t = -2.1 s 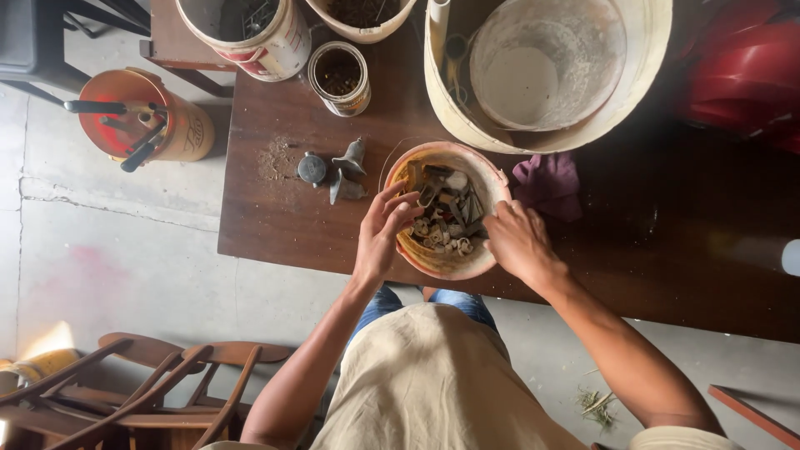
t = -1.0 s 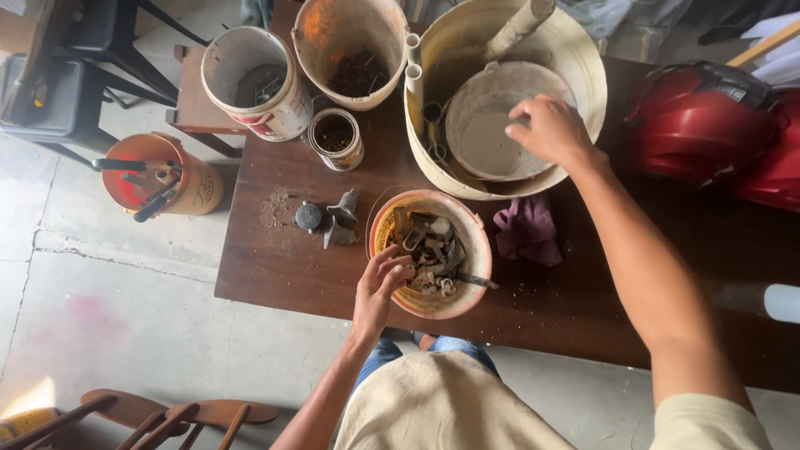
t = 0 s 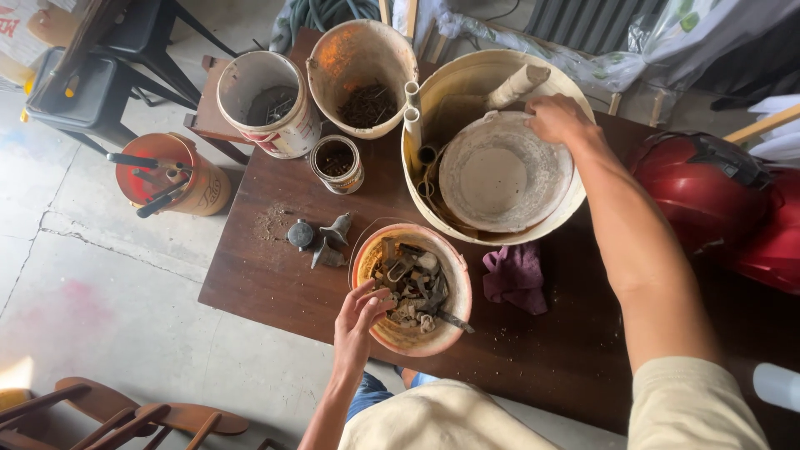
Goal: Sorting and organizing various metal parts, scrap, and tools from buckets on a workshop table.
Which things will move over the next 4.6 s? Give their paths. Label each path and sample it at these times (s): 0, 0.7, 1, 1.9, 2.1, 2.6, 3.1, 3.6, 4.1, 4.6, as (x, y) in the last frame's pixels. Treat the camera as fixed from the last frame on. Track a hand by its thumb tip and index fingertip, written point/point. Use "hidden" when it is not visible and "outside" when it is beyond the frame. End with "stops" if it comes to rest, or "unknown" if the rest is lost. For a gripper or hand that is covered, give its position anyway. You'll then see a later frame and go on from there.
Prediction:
small white stained bucket: (506, 172) (539, 154) (565, 140) (628, 321) (619, 318) (628, 316) stops
flat dark metal bar: (451, 320) (451, 320) (451, 320) (451, 320) (451, 320) (451, 320) (423, 306) (413, 291) (406, 279) (505, 178)
left hand: (373, 299)/(372, 280) (405, 292)/(403, 269) (417, 289)/(417, 266) (442, 288)/(446, 264) (432, 290)/(434, 266) (379, 272)/(378, 254) (369, 290)/(368, 268) (388, 306)/(398, 293) (370, 296)/(384, 307) (346, 258)/(348, 235)
right hand: (527, 123)/(532, 113) (594, 108)/(594, 94) (646, 101)/(653, 86) (695, 361)/(701, 364) (674, 361)/(678, 362) (545, 303)/(551, 293) (432, 304)/(433, 300) (437, 293)/(436, 275) (415, 277)/(416, 264) (530, 202)/(539, 193)

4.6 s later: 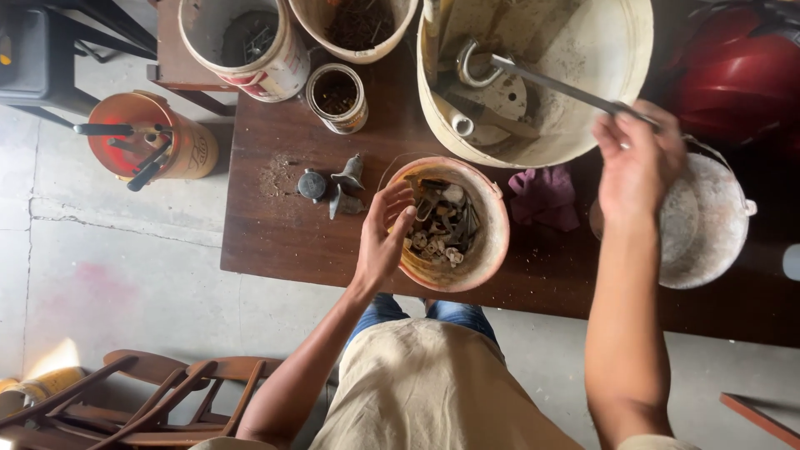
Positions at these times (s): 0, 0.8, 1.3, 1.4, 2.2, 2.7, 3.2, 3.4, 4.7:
flat dark metal bar: (572, 91) (490, 88) stops
long gray rubber strap: hidden hidden hidden hidden (482, 214) (495, 190) (525, 197) (525, 171) (542, 145)
beige pipe fitting: hidden hidden hidden hidden (460, 214) (495, 206) (518, 180) hidden hidden
gray metal ring: hidden hidden hidden hidden (435, 203) (464, 200) (430, 204) (423, 216) hidden
left hand: (413, 210)/(406, 184) (408, 209)/(402, 189) (419, 213)/(418, 189) (411, 207)/(410, 185) (407, 212)/(405, 193) (451, 216)/(450, 182) (430, 197)/(441, 184) (418, 210)/(430, 194) (490, 230)/(488, 205)
right hand: (626, 117)/(637, 105) (472, 229)/(462, 229) (492, 215)/(486, 206) (474, 221)/(458, 206) (488, 232)/(478, 199) (535, 222)/(530, 191) (564, 201)/(558, 183) (566, 147)/(575, 121) (552, 117)/(557, 103)

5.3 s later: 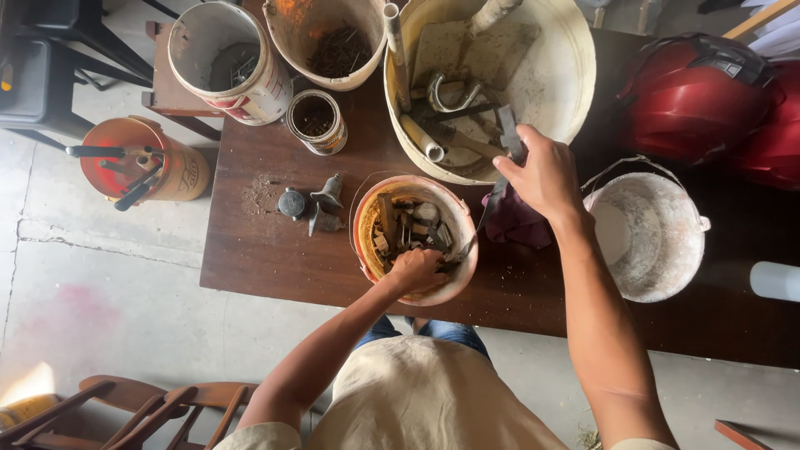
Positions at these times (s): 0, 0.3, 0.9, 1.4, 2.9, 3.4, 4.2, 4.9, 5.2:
long gray rubber strap: (502, 179) (492, 187) (483, 168) (549, 41) (474, 108) stops
silver padlock: hidden hidden hidden hidden (370, 231) (362, 218) (325, 229) (337, 229) (338, 228)
flat wooden stick: (388, 219) (388, 219) (388, 219) (388, 219) (388, 219) (388, 219) (389, 203) (456, 231) (504, 178)
short twisted gray strip: hidden hidden hidden hidden hidden hidden hidden (438, 222) (436, 197)
left hand: (446, 277)/(439, 264) (442, 263)/(438, 257) (491, 154)/(490, 168) (533, 46)/(521, 24) (360, 231)/(364, 220) (362, 229)/(369, 222) (316, 225)/(327, 220) (331, 226)/(341, 219) (331, 226)/(342, 218)
right hand: (497, 163)/(516, 130) (505, 169)/(502, 146) (499, 185)/(482, 158) (549, 68)/(554, 49) (424, 238)/(431, 239) (397, 215)/(389, 204) (390, 223)/(399, 208) (463, 237)/(456, 220) (508, 177)/(497, 158)

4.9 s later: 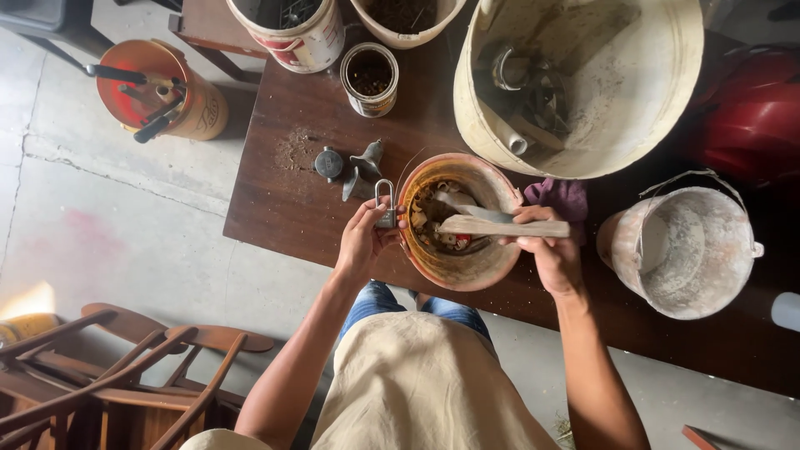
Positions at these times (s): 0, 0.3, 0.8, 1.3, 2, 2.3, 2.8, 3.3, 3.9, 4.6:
silver padlock: (385, 209) (386, 207) (387, 219) (389, 217) (372, 224) (363, 217) (360, 207) stops
flat wooden stick: (505, 228) (576, 183) (556, 154) (540, 130) stops
short twisted gray strip: (485, 214) (496, 191) (505, 145) stops
white stone: (458, 200) (458, 200) (458, 200) (455, 199) (448, 236) (416, 233) (388, 253) (395, 238) (387, 232) (429, 217)
white square tile: hidden hidden hidden hidden hidden hidden (472, 234) hidden hidden (455, 228)
left hand: (379, 205)/(389, 198) (380, 205)/(391, 197) (381, 214)/(392, 207) (383, 215)/(392, 207) (368, 224)/(365, 217) (361, 227)/(351, 218) (383, 250)/(386, 239) (390, 227)/(394, 224) (375, 223)/(382, 216) (428, 220)/(432, 210)
right hand: (523, 239)/(518, 221) (601, 189)/(591, 167) (572, 99)/(583, 82) (474, 207)/(474, 206) (460, 241)/(458, 240) (428, 241)/(427, 235) (401, 264)/(395, 256) (468, 224)/(467, 204) (477, 214)/(477, 208) (476, 240)/(472, 217)

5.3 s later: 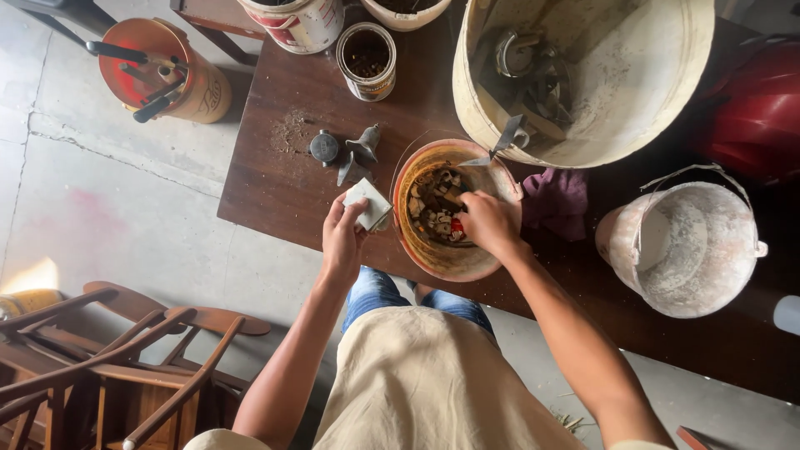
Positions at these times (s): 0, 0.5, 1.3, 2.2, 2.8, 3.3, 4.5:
white square tile: (366, 204) (374, 212) (373, 213) (382, 210) (392, 215) (431, 205) (436, 217)
brown sandpaper scrap: hidden hidden hidden (474, 202) (508, 202) (457, 199) (414, 212)
long metal spring: hidden hidden hidden (479, 226) (507, 232) (474, 222) (544, 200)
left hand: (361, 200)/(361, 188) (365, 209)/(367, 197) (364, 210)/(366, 198) (375, 208)/(378, 193) (383, 213)/(387, 198) (432, 206)/(431, 194) (415, 204)/(433, 202)
right hand: (467, 211)/(462, 198) (479, 191)/(468, 186) (415, 197)/(431, 186) (477, 209)/(473, 202) (527, 208)/(522, 190) (474, 206)/(468, 197) (584, 190)/(561, 183)

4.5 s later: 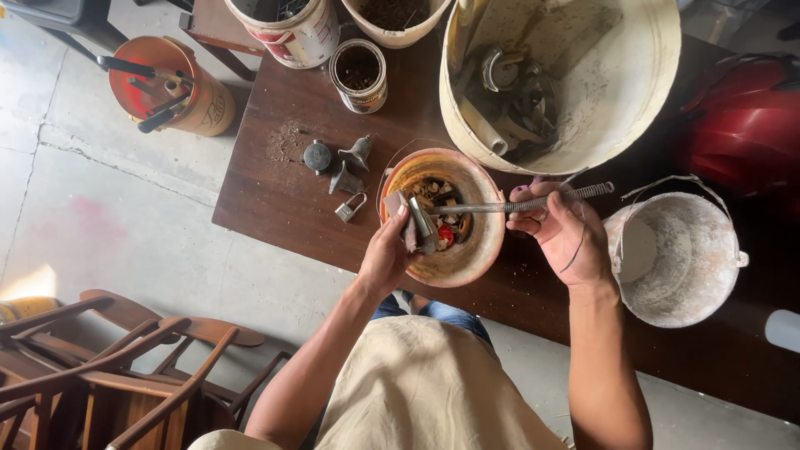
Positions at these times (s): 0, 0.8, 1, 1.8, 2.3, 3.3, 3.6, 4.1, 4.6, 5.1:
white square tile: (424, 225) (411, 224) (393, 222) (367, 219) (376, 216) (377, 221) (373, 222) (381, 222) (376, 225) (374, 223)
brown sandpaper scrap: (401, 219) (391, 219) (374, 217) (349, 218) (357, 214) (358, 216) (354, 220) (361, 217) (356, 220) (352, 219)
long metal spring: (522, 205) (551, 96) hidden hidden hidden hidden hidden hidden hidden hidden
small wooden block: (451, 207) (451, 207) (451, 207) hidden hidden hidden hidden hidden hidden (434, 214)
left hand: (403, 211)/(421, 209) (390, 213)/(406, 206) (372, 209)/(391, 208) (346, 210)/(363, 209) (355, 205)/(371, 205) (356, 210)/(370, 206) (353, 211)/(368, 211) (361, 210)/(375, 208) (356, 215)/(369, 214) (353, 213)/(367, 212)
right hand: (560, 195)/(539, 189) (592, 114)/(618, 70) (566, 140)/(580, 119) (465, 209)/(461, 211) (448, 208)/(458, 213) (456, 202)/(456, 210) (466, 197)/(464, 208) (458, 207)/(457, 193) (454, 193)/(453, 186) (436, 234)/(452, 207)

